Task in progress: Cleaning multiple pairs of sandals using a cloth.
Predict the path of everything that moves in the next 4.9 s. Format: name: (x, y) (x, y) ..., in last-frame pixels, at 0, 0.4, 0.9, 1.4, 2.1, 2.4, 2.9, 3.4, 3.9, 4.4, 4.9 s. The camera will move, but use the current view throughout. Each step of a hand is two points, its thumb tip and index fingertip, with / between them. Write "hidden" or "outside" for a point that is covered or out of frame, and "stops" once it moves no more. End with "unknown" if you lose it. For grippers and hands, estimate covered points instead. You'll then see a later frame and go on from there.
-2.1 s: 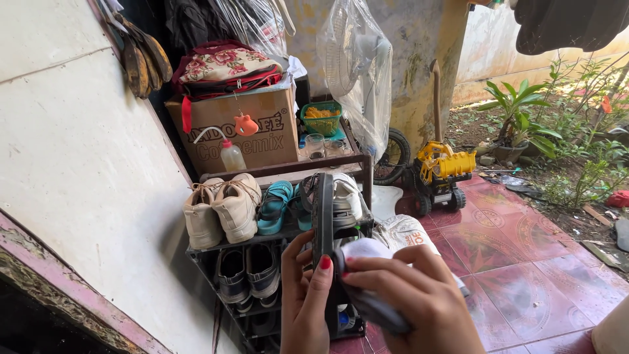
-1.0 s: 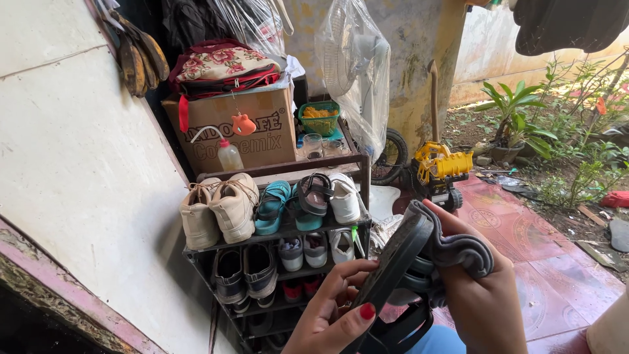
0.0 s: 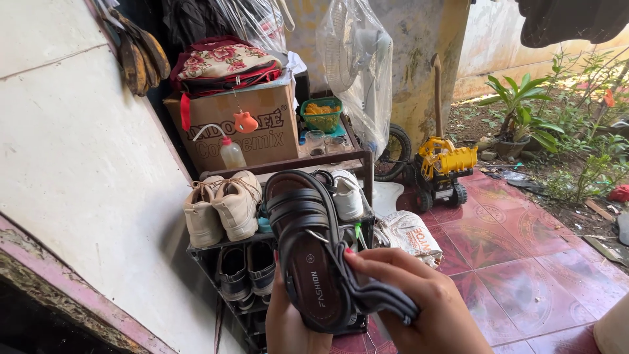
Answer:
black strappy sandal: (309, 251) (299, 253) (317, 254) (289, 253) (263, 252) (258, 247) (262, 247) (263, 245) (264, 246) (270, 244) (274, 241)
folded gray cloth: (381, 297) (387, 337) (382, 294) (389, 299) (367, 315) (350, 318) (351, 314) (351, 313) (349, 312) (347, 315) (343, 317)
left hand: (277, 261)/(309, 242) (275, 265)/(300, 252) (288, 268)/(315, 252) (260, 265)/(288, 245) (232, 274)/(262, 232) (236, 279)/(256, 238) (241, 277)/(255, 240) (239, 278)/(257, 238) (243, 277)/(267, 239) (250, 278)/(273, 241) (254, 276)/(286, 238)
right hand: (380, 303)/(351, 257) (387, 345)/(360, 324) (388, 291)/(361, 250) (388, 322)/(364, 293) (371, 325)/(346, 286) (351, 324)/(329, 286) (359, 331)/(330, 295) (363, 327)/(328, 288) (354, 323)/(322, 287) (347, 322)/(320, 284) (337, 320)/(317, 281)

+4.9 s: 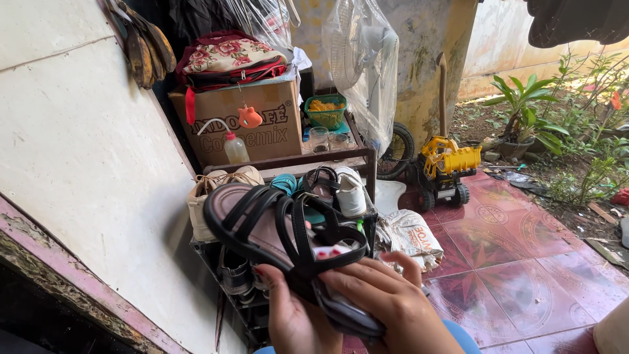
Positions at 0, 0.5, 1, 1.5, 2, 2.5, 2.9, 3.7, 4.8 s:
black strappy sandal: (281, 236) (293, 239) (314, 237) (311, 235) (320, 231) (338, 214) (332, 205) (321, 203) (328, 204)
folded gray cloth: (349, 313) (356, 318) (372, 316) (368, 306) (374, 303) (390, 278) (389, 280) (387, 283) (391, 277)
left hand: (261, 270)/(293, 233) (268, 267)/(302, 229) (289, 262)/(334, 232) (285, 259)/(327, 228) (290, 258)/(329, 227) (347, 259)/(319, 213) (329, 250)/(324, 219) (327, 249)/(313, 220) (345, 254)/(325, 219)
right hand: (343, 316)/(324, 276) (360, 317)/(330, 277) (380, 315)/(349, 273) (382, 321)/(344, 269) (390, 320)/(344, 263) (388, 284)/(369, 237) (394, 295)/(361, 240) (393, 302)/(358, 243) (397, 295)/(364, 238)

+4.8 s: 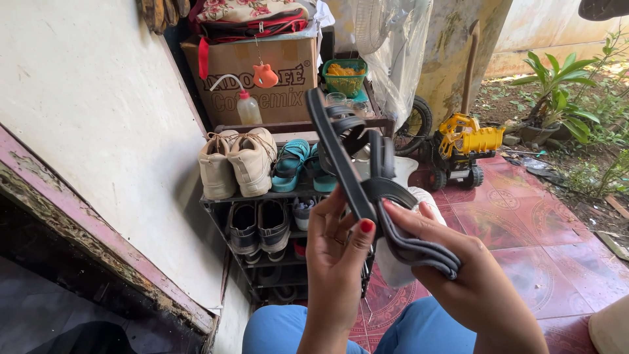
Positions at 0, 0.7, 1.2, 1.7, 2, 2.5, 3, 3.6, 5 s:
black strappy sandal: (354, 169) (353, 166) (350, 169) (312, 166) (322, 166) (339, 171) (353, 169) (355, 174) (381, 188)
folded gray cloth: (413, 251) (417, 253) (412, 258) (443, 240) (451, 233) (452, 226) (415, 241) (409, 241) (422, 229)
left hand: (368, 222)/(347, 185) (370, 233)/(350, 194) (365, 229)/(345, 194) (346, 225)/(308, 186) (367, 233)/(309, 177) (377, 241)/(314, 179) (381, 244)/(328, 182) (375, 239)/(327, 192) (373, 270)/(338, 188)
right hand: (416, 269)/(389, 208) (409, 267)/(393, 206) (403, 265)/(384, 207) (439, 242)/(423, 216) (448, 226)/(440, 201) (446, 231)/(436, 194) (422, 256)/(401, 217) (411, 250)/(397, 210) (430, 244)/(415, 195)

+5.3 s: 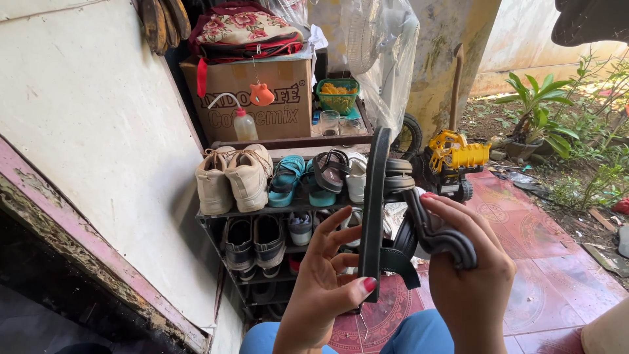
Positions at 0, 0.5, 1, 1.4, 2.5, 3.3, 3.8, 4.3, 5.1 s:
black strappy sandal: (383, 216) (376, 213) (335, 201) (361, 218) (353, 219) (362, 233) (384, 236) (388, 237) (363, 242)
folded gray cloth: (440, 236) (462, 233) (505, 225) (448, 247) (442, 262) (410, 287) (422, 270) (428, 286) (414, 270)
left hand: (370, 287)/(349, 211) (348, 260)/(346, 210) (305, 237)/(328, 202) (317, 237)/(369, 226) (324, 245)/(259, 212) (348, 235)/(361, 239) (380, 248)/(383, 239) (370, 253)/(364, 246) (338, 239)/(340, 234)
right hand: (445, 250)/(432, 199) (473, 231)/(469, 202) (525, 226)/(539, 205) (419, 240)/(439, 213) (412, 239)/(422, 223) (394, 269)/(393, 243) (412, 257)/(407, 238) (412, 269)/(411, 248) (403, 265)/(398, 242)

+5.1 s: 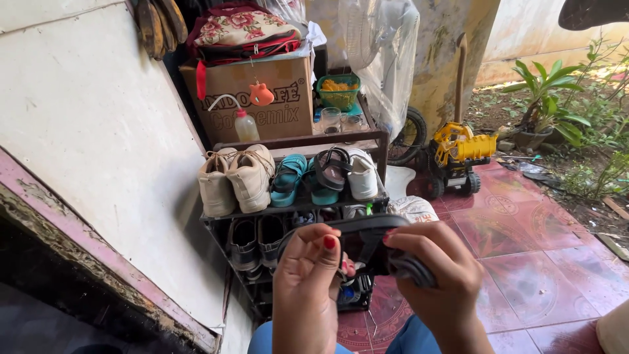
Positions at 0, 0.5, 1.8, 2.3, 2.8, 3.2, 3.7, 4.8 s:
black strappy sandal: (359, 241) (371, 242) (376, 235) (366, 235) (341, 235) (353, 216) (332, 227) (343, 256)
folded gray cloth: (411, 267) (414, 299) (418, 294) (409, 277) (410, 280) (408, 274) (409, 296) (424, 250)
left hand: (333, 238)/(336, 234) (339, 243)/(335, 227) (358, 239)/(354, 228) (364, 243)/(353, 234) (361, 247)/(341, 224) (371, 252)/(362, 231) (353, 289)/(330, 214) (310, 243)/(344, 222)
right hand: (400, 262)/(394, 240) (382, 284)/(386, 257) (387, 275)/(394, 255) (379, 255)/(380, 250) (389, 250)/(381, 247) (398, 243)/(390, 241) (426, 245)/(407, 244) (407, 242)/(412, 216)

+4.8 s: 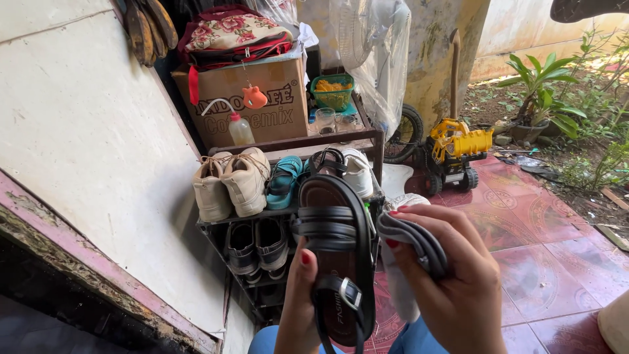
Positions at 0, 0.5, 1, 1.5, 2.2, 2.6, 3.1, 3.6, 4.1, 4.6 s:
black strappy sandal: (336, 259) (340, 257) (317, 250) (323, 254) (288, 238) (326, 208) (355, 202) (365, 197) (355, 180) (377, 207)
folded gray cloth: (413, 251) (409, 256) (393, 272) (390, 263) (359, 286) (370, 250) (381, 247) (379, 235) (369, 222) (441, 247)
black strappy sandal: (327, 163) (327, 163) (327, 163) (327, 163) (327, 163) (327, 163) (302, 171) (304, 164) (316, 176) (340, 200)
left hand: (301, 247)/(337, 224) (343, 260)/(330, 224) (303, 244)/(303, 218) (312, 245)/(314, 221) (286, 229)/(265, 229) (314, 216)/(312, 203) (322, 202)/(305, 155) (321, 198)/(303, 175) (336, 211)/(308, 182) (356, 248)/(338, 205)
right hand: (396, 243)/(401, 217) (389, 246)/(391, 226) (378, 287)/(376, 265) (376, 265)/(374, 248) (343, 302)/(332, 260) (343, 262)/(359, 226) (356, 248)/(377, 228) (359, 240)/(371, 217) (353, 227)/(360, 197) (361, 249)/(355, 205)

